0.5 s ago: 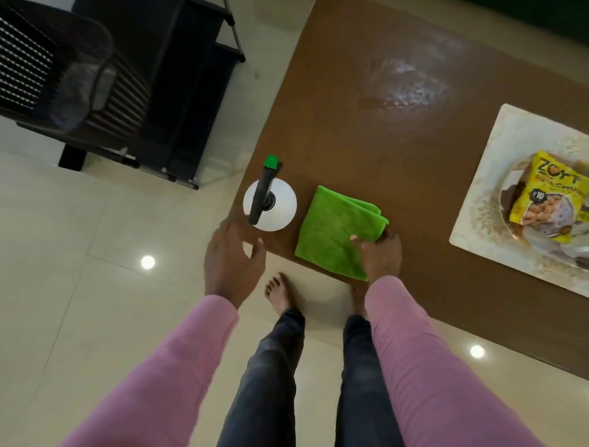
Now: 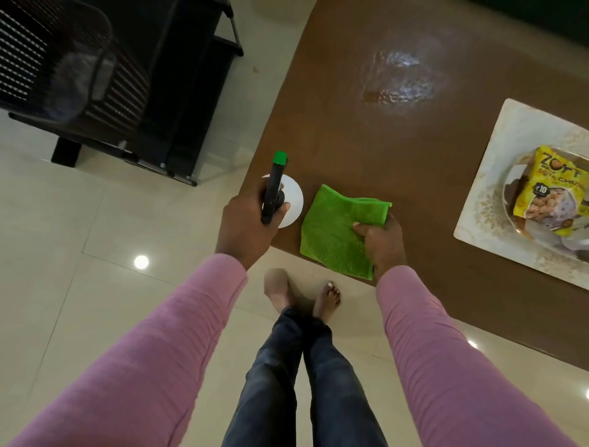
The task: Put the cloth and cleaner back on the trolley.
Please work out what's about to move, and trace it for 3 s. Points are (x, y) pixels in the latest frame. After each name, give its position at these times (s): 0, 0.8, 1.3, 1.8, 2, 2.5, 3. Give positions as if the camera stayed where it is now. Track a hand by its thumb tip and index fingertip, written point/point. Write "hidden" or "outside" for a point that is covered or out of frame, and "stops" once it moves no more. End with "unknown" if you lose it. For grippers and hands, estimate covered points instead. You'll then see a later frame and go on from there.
white spray bottle with black and green nozzle: (278, 197) (104, 147) outside outside outside (31, 60) (30, 61)
folded green cloth: (342, 230) (278, 162) (56, 107) (2, 31) (30, 49) (67, 77) (99, 92)
left hand: (285, 204)/(277, 184) (93, 156)/(74, 106) outside outside outside (21, 57)/(28, 47) (15, 59)/(19, 42)
right hand: (355, 224)/(361, 211) (276, 133)/(297, 115) (23, 63)/(92, 63) outside/(22, 3) (20, 26)/(50, 26) (67, 63)/(85, 60) (95, 93)/(119, 76)

